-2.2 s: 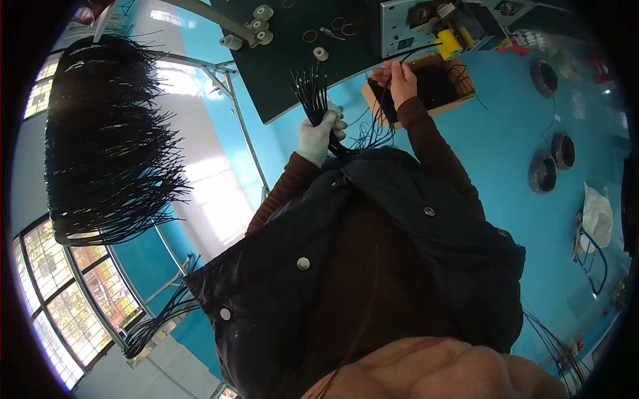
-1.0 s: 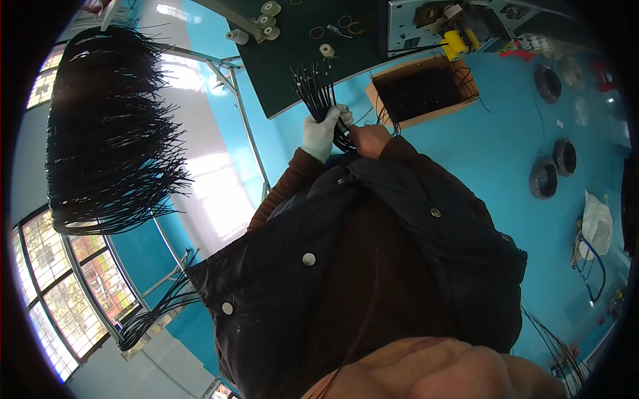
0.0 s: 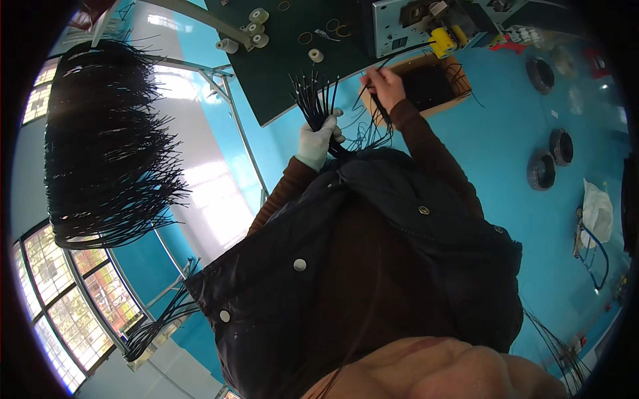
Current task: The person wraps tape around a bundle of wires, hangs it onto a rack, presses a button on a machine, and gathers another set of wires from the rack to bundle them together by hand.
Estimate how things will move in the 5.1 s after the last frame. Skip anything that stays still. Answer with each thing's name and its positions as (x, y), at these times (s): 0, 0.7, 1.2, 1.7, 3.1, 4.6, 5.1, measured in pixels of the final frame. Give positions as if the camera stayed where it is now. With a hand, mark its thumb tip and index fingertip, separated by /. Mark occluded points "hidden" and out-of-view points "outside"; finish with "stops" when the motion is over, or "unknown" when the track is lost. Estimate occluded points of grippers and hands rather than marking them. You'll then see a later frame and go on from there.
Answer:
left hand: (333, 118)/(341, 117) (328, 113)/(334, 115) (319, 112)/(324, 111) (322, 116)/(331, 118) (326, 110)/(331, 113) (327, 117)/(332, 122) (326, 115)/(333, 119)
right hand: (373, 70)/(368, 74) (354, 123)/(355, 125) (347, 149)/(353, 145) (383, 86)/(389, 80) (349, 126)/(350, 126) (379, 70)/(371, 75) (377, 89)/(374, 94)

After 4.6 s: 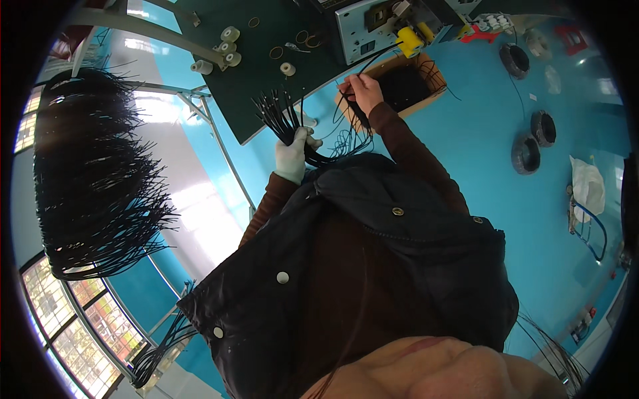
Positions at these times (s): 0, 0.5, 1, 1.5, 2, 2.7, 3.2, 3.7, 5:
bundle of black wires: (296, 143) (295, 140) (298, 138) (272, 135) (189, 157) (212, 161) (243, 125) (243, 127) (250, 125)
small roll of clear tape: (288, 69) (288, 69) (288, 69) (288, 69) (288, 69) (288, 69) (273, 95) (258, 124) (266, 113)
left hand: (303, 129)/(310, 133) (303, 127)/(310, 130) (300, 124)/(309, 126) (282, 139)/(287, 138) (205, 162)/(207, 139) (214, 177)/(226, 184) (249, 129)/(255, 139) (249, 126)/(255, 132) (251, 125)/(258, 128)
right hand: (351, 76)/(344, 82) (352, 95)/(349, 101) (326, 146)/(331, 146) (259, 145)/(257, 135) (157, 154)/(165, 152) outside (301, 79)/(287, 72) (258, 120)/(259, 106) (265, 113)/(268, 114)

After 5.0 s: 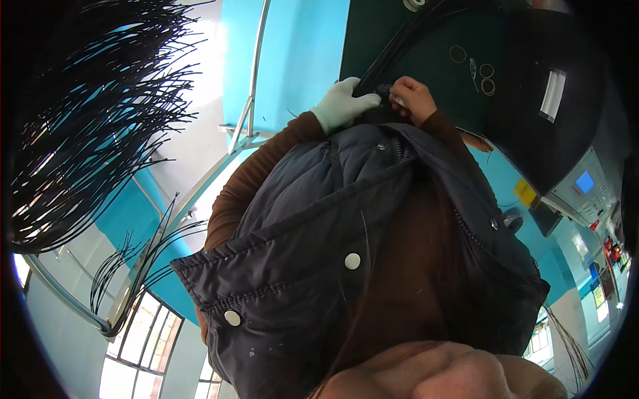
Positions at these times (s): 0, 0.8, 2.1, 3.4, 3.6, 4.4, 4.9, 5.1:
bundle of black wires: (365, 85) (381, 84) (384, 76) (376, 86) (377, 86) (378, 83) (382, 79) (381, 77)
small roll of clear tape: (396, 99) (399, 87) (394, 91) (398, 75) (400, 80) (395, 73) (405, 74) (409, 74)
left hand: (373, 96)/(366, 91) (378, 95)/(376, 82) (378, 88)/(383, 95) (373, 89)/(380, 68) (376, 88)/(381, 66) (375, 90)/(377, 68) stops
right hand: (391, 89)/(391, 92) (399, 77)/(400, 78) (396, 87)/(392, 94) (393, 60)/(387, 78) (394, 66)/(389, 77) (387, 64)/(387, 72) (368, 9)/(367, 16) outside

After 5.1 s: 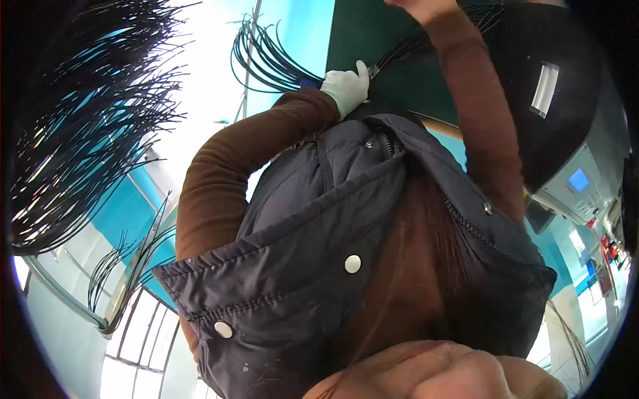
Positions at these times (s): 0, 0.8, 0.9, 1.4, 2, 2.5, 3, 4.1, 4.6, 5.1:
bundle of black wires: (369, 73) (368, 68) (363, 62) outside (51, 249) (51, 244) (39, 231) (63, 283) stops
small roll of clear tape: (398, 71) (412, 72) (429, 68) hidden hidden hidden hidden hidden (413, 124) (421, 130)
right hand: outside (402, 68)/(415, 47) (420, 64)/(432, 58) (419, 61)/(421, 57) (428, 60)/(434, 59) (418, 65)/(439, 58) (419, 70)/(438, 64) (415, 76)/(435, 64) (391, 143)/(450, 102) (395, 143)/(445, 114)

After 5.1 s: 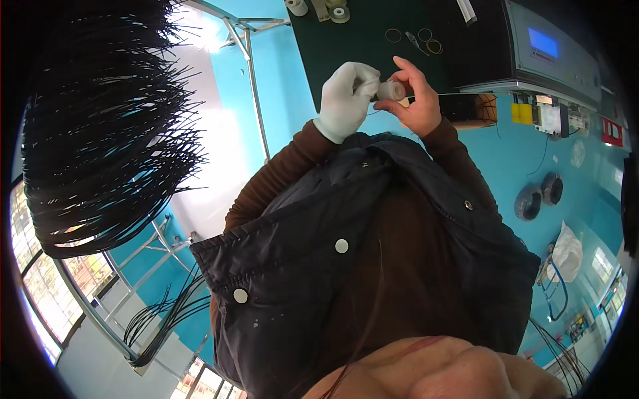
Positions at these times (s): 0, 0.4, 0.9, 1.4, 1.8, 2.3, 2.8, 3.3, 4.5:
small roll of clear tape: (391, 91) (388, 91) (370, 94) (377, 92) (376, 84) (374, 76) (373, 68) stops
left hand: (373, 81)/(372, 76) (371, 89)/(390, 85) (374, 102)/(370, 80) (370, 76)/(388, 103) (339, 90)/(358, 110) (312, 115)/(324, 127) (323, 117)/(332, 128) (370, 140)/(374, 146) (322, 165)/(320, 170)
right hand: (376, 110)/(393, 61) (374, 107)/(394, 62) (380, 95)/(379, 88) (379, 73)/(382, 69) (371, 44)/(368, 42) (355, 57)/(352, 44) (575, 90)/(579, 76) (567, 81)/(569, 68) (422, 146)/(424, 143)

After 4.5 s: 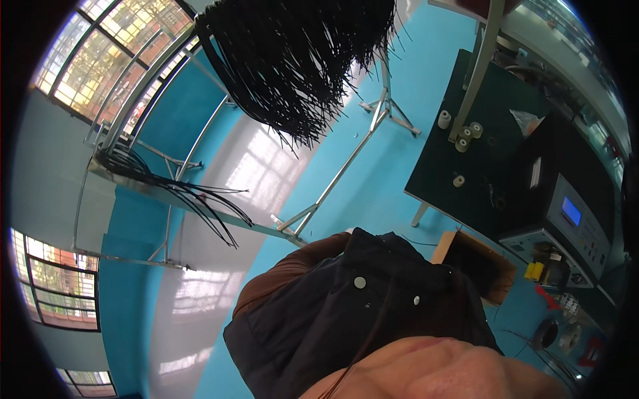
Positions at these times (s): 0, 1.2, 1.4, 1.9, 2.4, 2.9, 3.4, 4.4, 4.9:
single black wire: hidden hidden (515, 275) (493, 271) (487, 263) (480, 256) (440, 256) (400, 228) (413, 222)
single black wire: hidden hidden hidden hidden hidden hidden hidden (505, 250) (490, 249)
left hand: (362, 234)/(356, 237) (248, 23)/(232, 14) (221, 26)/(191, 31) (190, 46)/(161, 52) (187, 59)/(159, 66) (383, 129)/(388, 119) (437, 215)/(444, 220) (400, 237)/(403, 238) (419, 230)/(421, 230)
right hand: (442, 274)/(444, 274) (442, 296)/(441, 298) (456, 288)/(456, 289) (510, 265)/(507, 263) (514, 261)/(510, 255) (498, 258)/(490, 252) (446, 268)/(448, 264) (504, 246)/(498, 242) (491, 246)/(484, 244)

